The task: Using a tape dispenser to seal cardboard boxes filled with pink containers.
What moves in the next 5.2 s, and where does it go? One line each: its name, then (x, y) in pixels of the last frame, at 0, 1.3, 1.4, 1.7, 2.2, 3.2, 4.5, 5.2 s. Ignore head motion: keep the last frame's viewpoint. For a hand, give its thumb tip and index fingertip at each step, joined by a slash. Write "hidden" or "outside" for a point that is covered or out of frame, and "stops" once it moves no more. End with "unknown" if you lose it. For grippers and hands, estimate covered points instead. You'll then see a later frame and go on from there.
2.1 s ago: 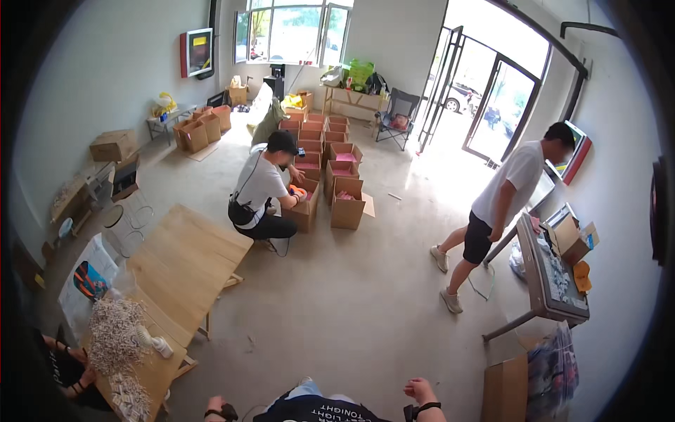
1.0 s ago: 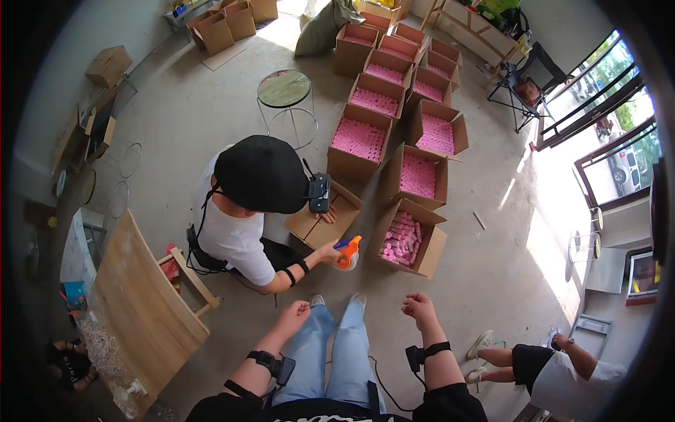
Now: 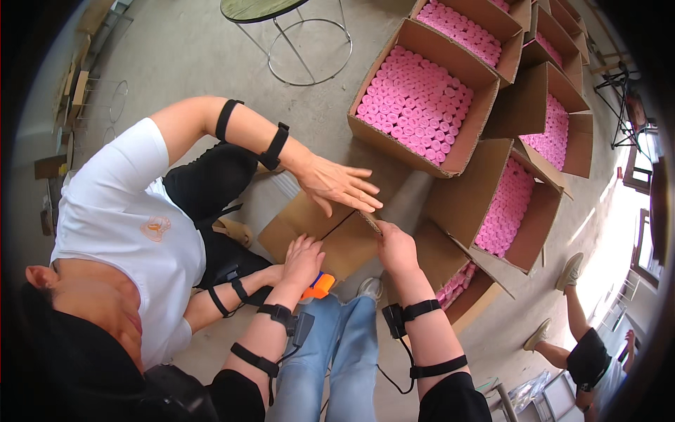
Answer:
brown cardboard box of pink containers: (325, 230) (337, 238) (336, 238) (329, 240) (335, 237) (333, 232) (326, 229) (323, 227)
left hand: (322, 253)/(319, 241) (344, 324)/(342, 314) (339, 322)/(337, 313) (304, 271)/(297, 255) (283, 220)/(272, 202) (319, 247)/(309, 228) (309, 224)/(298, 187) (308, 220)/(298, 191)
right hand: (379, 235)/(380, 230) (365, 266)/(357, 237) (364, 269)/(356, 240) (369, 271)/(373, 243) (385, 272)/(399, 250) (337, 266)/(364, 244) (349, 248)/(370, 246) (347, 238)/(369, 245)

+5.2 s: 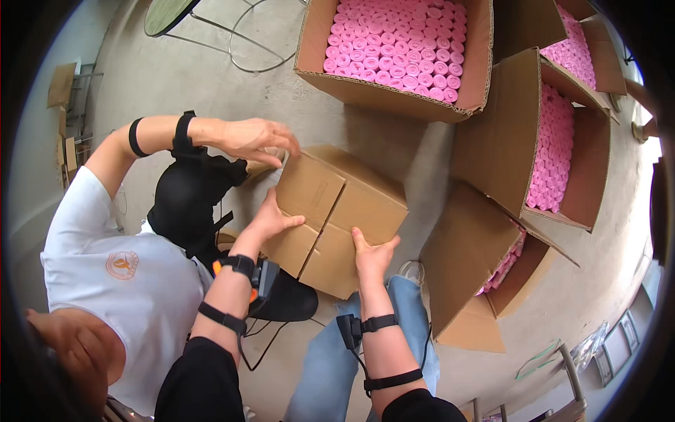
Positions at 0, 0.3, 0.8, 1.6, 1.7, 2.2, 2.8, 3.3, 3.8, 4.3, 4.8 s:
brown cardboard box of pink containers: (333, 219) (339, 234) (328, 243) (331, 239) (334, 238) (332, 238) (332, 247) (329, 232) (324, 232) stops
left hand: (304, 219)/(286, 189) (316, 246)/(294, 232) (316, 256)/(296, 250) (309, 251)/(290, 235) (312, 250)/(292, 235) (310, 246)/(285, 232) (317, 240)/(293, 222) (315, 231)/(290, 215) (314, 228)/(291, 212) stops
right hand: (356, 229)/(387, 230) (359, 225)/(393, 215) (348, 238)/(378, 199) (346, 228)/(376, 201) (348, 227)/(380, 205) (340, 223)/(379, 199) (334, 218)/(383, 187) (323, 218)/(349, 183) (320, 216)/(341, 184) (317, 215)/(335, 184) (315, 215)/(332, 184)

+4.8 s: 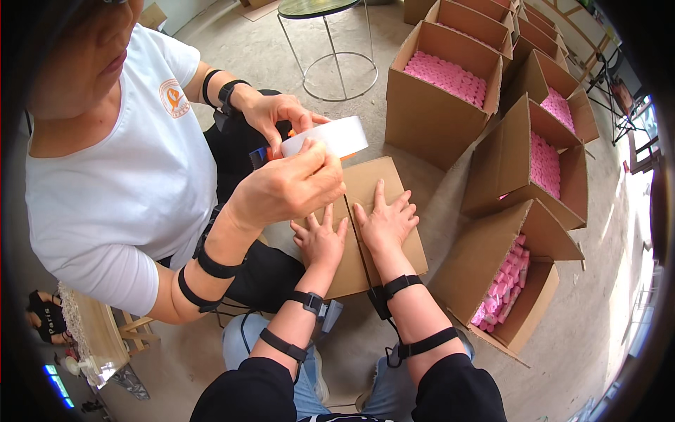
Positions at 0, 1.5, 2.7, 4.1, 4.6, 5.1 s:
brown cardboard box of pink containers: (355, 226) (350, 222) (346, 222) (345, 220) stops
left hand: (345, 224)/(329, 201) (341, 219)/(325, 198) (338, 217)/(321, 197) (336, 215)/(320, 195) (335, 215)/(319, 195) (314, 211)/(282, 202)
right hand: (360, 206)/(383, 183) (354, 204)/(379, 180) (352, 202)/(376, 179) (351, 200)/(375, 177) (350, 199)/(374, 177) (348, 200)/(397, 178)

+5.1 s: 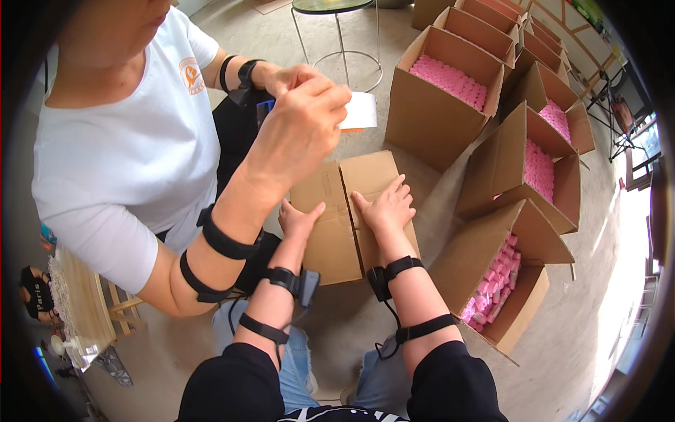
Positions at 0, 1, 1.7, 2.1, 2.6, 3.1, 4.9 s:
left hand: (323, 206)/(291, 195) (324, 212)/(310, 193) (324, 207)/(308, 190) (326, 204)/(305, 190) (328, 207)/(306, 195) stops
right hand: (358, 197)/(406, 179) (382, 200)/(398, 180) (371, 198)/(401, 190) (367, 196)/(402, 190) stops

